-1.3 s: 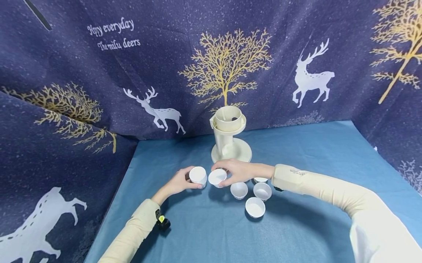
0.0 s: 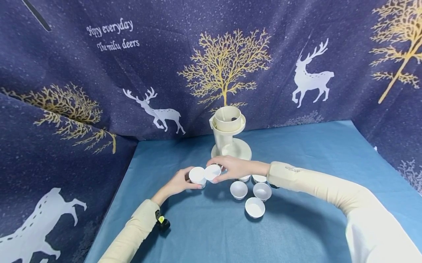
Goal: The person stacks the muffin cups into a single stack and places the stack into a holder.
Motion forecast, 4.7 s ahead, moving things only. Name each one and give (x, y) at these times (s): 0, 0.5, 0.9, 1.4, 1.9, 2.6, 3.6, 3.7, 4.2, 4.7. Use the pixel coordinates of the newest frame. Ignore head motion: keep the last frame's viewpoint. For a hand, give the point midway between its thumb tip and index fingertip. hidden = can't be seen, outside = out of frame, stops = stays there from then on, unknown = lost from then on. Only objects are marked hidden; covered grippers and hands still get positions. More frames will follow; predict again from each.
white muffin cup: (213, 172) (211, 172) (209, 170) (208, 170) (205, 171) (200, 171) (195, 172) (195, 173) stops
right hand: (209, 175) (206, 174) (204, 172) (203, 171) (201, 172) (197, 173) (193, 172) (193, 172) (195, 176) (196, 175)

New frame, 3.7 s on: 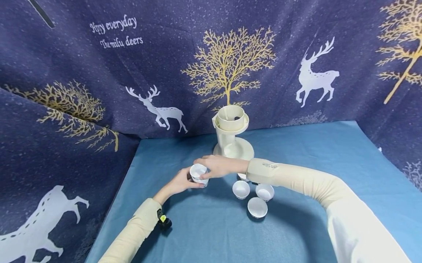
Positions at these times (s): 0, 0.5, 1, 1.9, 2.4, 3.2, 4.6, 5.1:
right hand: (196, 172) (198, 175) (198, 174) (198, 174) (200, 170) (213, 173) (229, 178) (235, 184)

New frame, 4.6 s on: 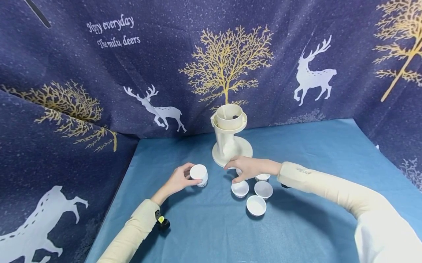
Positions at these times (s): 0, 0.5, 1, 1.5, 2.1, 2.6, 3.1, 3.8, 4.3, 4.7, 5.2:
white muffin cup: (240, 188) (240, 188) (239, 189) (240, 188) (239, 188) (237, 187) (233, 184) (231, 181) (228, 180) (224, 178) (221, 176)
right hand: (227, 176) (233, 183) (236, 189) (236, 191) (235, 191) (233, 190) (229, 187) (227, 185) (225, 183) (220, 182) (218, 179)

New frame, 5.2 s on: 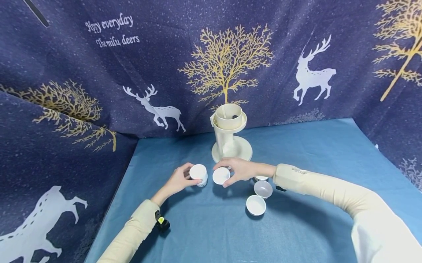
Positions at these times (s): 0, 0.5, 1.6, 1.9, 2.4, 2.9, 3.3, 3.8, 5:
white muffin cup: (221, 176) (219, 176) (213, 171) (210, 169) (206, 168) (200, 169) (197, 170) (196, 169) (197, 172)
right hand: (217, 179) (215, 179) (208, 173) (205, 171) (202, 169) (197, 168) (193, 169) (192, 168) (198, 171)

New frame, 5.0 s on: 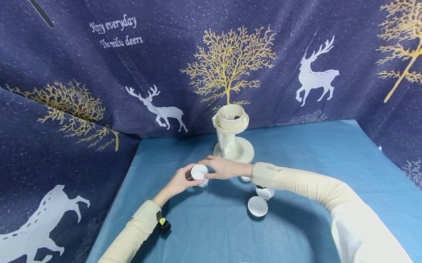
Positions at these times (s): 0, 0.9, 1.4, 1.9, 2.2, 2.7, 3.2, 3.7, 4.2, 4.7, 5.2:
right hand: (200, 171) (203, 170) (215, 169) (224, 169) (228, 169) (233, 170) (238, 171) (241, 174) stops

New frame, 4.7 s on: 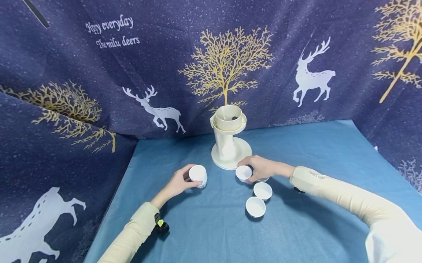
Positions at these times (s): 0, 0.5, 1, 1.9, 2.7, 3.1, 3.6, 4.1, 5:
white muffin cup: (244, 173) (243, 173) (241, 172) (236, 170) (231, 171) (227, 171) (222, 171) (217, 172) (211, 169)
right hand: (241, 175) (239, 176) (236, 173) (231, 170) (226, 172) (222, 172) (217, 173) (213, 173) (206, 171)

